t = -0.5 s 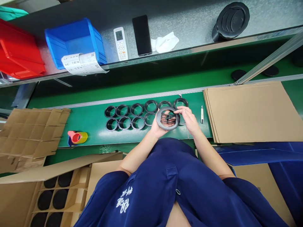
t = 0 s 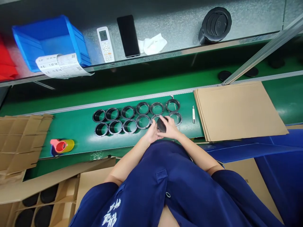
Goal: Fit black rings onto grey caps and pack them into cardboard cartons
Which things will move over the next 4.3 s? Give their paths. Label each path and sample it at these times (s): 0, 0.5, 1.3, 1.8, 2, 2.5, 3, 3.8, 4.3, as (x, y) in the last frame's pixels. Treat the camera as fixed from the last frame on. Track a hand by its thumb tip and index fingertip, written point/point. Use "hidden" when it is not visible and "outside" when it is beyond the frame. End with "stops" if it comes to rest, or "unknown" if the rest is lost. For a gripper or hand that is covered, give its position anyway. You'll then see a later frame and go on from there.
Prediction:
grey round vent cap: (162, 125) (174, 120) stops
grey round vent cap: hidden (222, 74) (222, 74) (224, 65) (208, 69) (163, 80) (147, 113) (156, 115) (161, 118)
left hand: (153, 119)/(162, 122) (144, 127)/(151, 129) (143, 125)/(147, 126) unknown
right hand: (159, 133)/(163, 115) (167, 125)/(175, 113) (167, 122)/(170, 114) (217, 67)/(212, 68) unknown

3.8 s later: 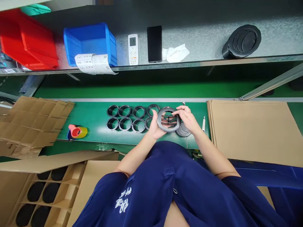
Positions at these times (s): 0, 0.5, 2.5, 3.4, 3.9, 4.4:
grey round vent cap: (184, 130) (184, 130) outside outside hidden hidden
grey round vent cap: (169, 120) (171, 123) hidden outside outside hidden
left hand: (154, 109)/(170, 108) (163, 112)/(175, 116) outside outside unknown
right hand: (180, 111)/(172, 114) (166, 135)/(167, 116) unknown

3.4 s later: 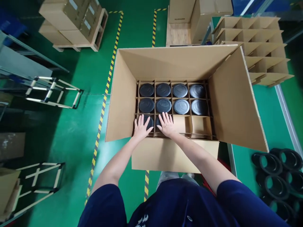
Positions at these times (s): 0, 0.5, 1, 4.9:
grey round vent cap: (163, 123) (172, 123) stops
right hand: (159, 125)/(161, 115) (194, 146)/(195, 137) outside outside

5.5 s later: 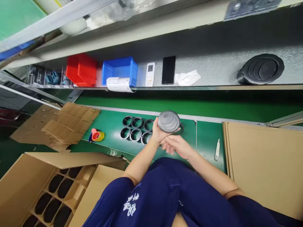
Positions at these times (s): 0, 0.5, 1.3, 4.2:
grey round vent cap: (169, 122) (165, 143) (169, 144) (180, 144)
left hand: (158, 118)/(170, 117) (156, 132)/(170, 136) (159, 133)/(174, 141) unknown
right hand: (167, 135)/(163, 142) (167, 140)/(164, 138) (176, 143)/(171, 137) (295, 128)/(294, 125)

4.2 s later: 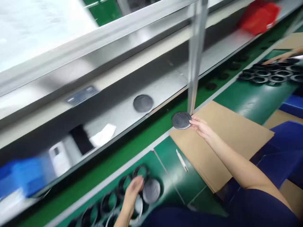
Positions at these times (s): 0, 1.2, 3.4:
grey round vent cap: (151, 190) (151, 190) outside
grey round vent cap: (181, 120) outside outside
right hand: (189, 122)/(189, 119) outside outside

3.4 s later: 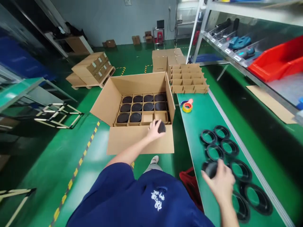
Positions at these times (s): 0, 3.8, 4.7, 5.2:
grey round vent cap: (160, 127) (147, 117) stops
grey round vent cap: (212, 170) (160, 116) stops
flat cardboard sheet: hidden hidden (125, 73) (159, 58)

